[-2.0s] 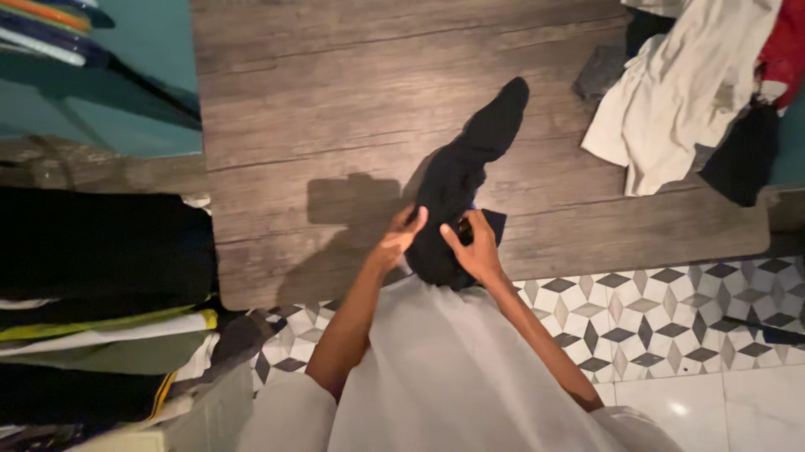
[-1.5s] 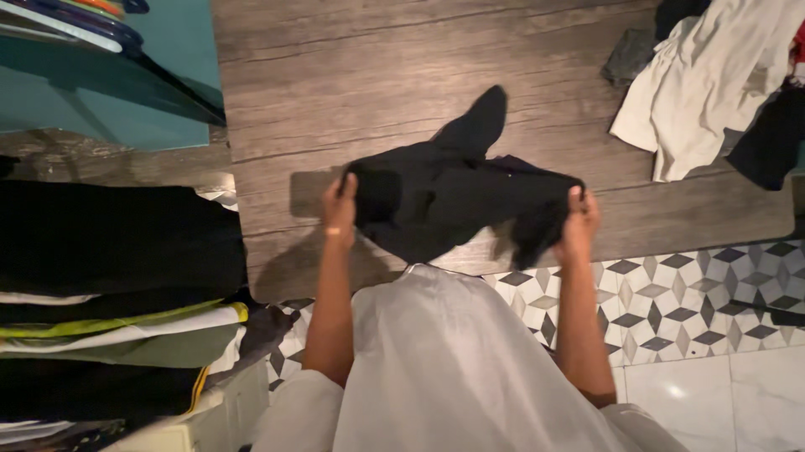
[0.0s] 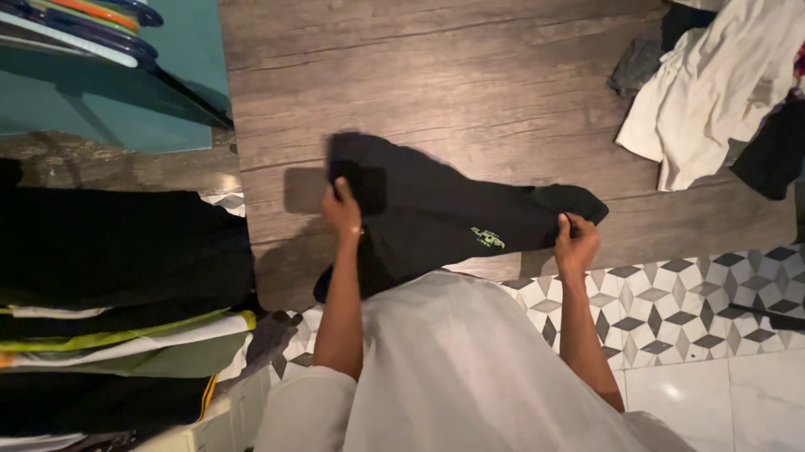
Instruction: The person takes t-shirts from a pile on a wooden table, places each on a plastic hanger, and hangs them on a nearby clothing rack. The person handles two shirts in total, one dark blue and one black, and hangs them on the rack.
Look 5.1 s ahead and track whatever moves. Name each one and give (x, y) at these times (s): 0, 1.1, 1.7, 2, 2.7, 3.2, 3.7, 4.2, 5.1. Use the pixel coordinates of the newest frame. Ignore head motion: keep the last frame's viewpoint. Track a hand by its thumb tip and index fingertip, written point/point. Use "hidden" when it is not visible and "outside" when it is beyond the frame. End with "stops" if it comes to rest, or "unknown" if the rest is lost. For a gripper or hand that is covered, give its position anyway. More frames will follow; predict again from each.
black graphic t-shirt: (434, 213) (450, 214) (485, 178) (468, 143) (589, 126) (530, 125) (477, 121) (481, 136) (483, 160)
left hand: (342, 179)/(338, 185) (426, 236)/(405, 204) (307, 197)/(306, 189) (271, 140)/(256, 125) (464, 277)/(448, 240) (446, 242)/(438, 238) (409, 248)/(398, 253) (397, 240)/(401, 230) (414, 299)/(405, 276)
right hand: (562, 217)/(567, 214) (452, 191)/(449, 179) (647, 124)/(659, 113) (661, 72)/(671, 47) outside/(798, 27) outside (466, 213)/(461, 194) (551, 202)/(560, 205) (586, 242)/(595, 232)

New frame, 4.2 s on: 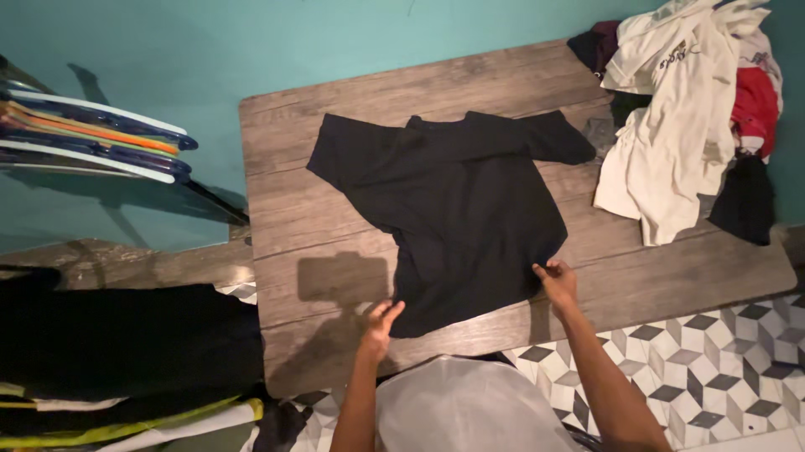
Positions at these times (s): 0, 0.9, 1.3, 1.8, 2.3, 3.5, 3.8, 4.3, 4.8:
black graphic t-shirt: (459, 207) (464, 228) (476, 226) (491, 202) (482, 182) (491, 181) (460, 75) (480, 98) (439, 176)
left hand: (393, 309)/(396, 299) (415, 368)/(405, 345) (410, 336)/(392, 323) (414, 298)/(394, 290) (407, 288)/(387, 283) (234, 32)/(239, 35) (199, 27)/(197, 31) (298, 212)/(312, 205) (375, 298)/(366, 300)
right hand: (533, 260)/(542, 261) (573, 293)/(580, 283) (599, 305)/(608, 289) (641, 260)/(642, 248) (621, 233)/(622, 223) unknown

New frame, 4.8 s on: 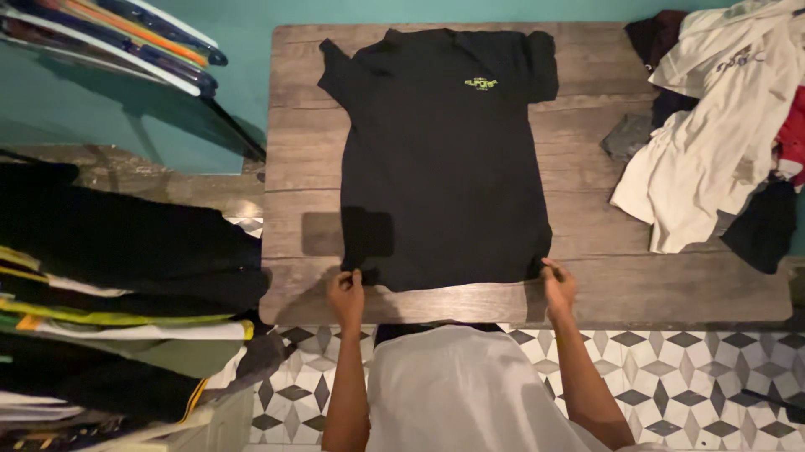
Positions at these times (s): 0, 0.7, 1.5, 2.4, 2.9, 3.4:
black graphic t-shirt: (443, 161) (443, 171) (440, 119) (463, 255) (473, 143) (521, 20)
left hand: (358, 272)/(350, 273) (349, 298)/(338, 290) (309, 112)/(309, 92) (307, 327)/(318, 315) outside (265, 92)/(276, 78)
right hand: (544, 264)/(543, 255) (550, 284)/(550, 282) (593, 119)/(580, 91) (680, 332)/(657, 312) outside outside

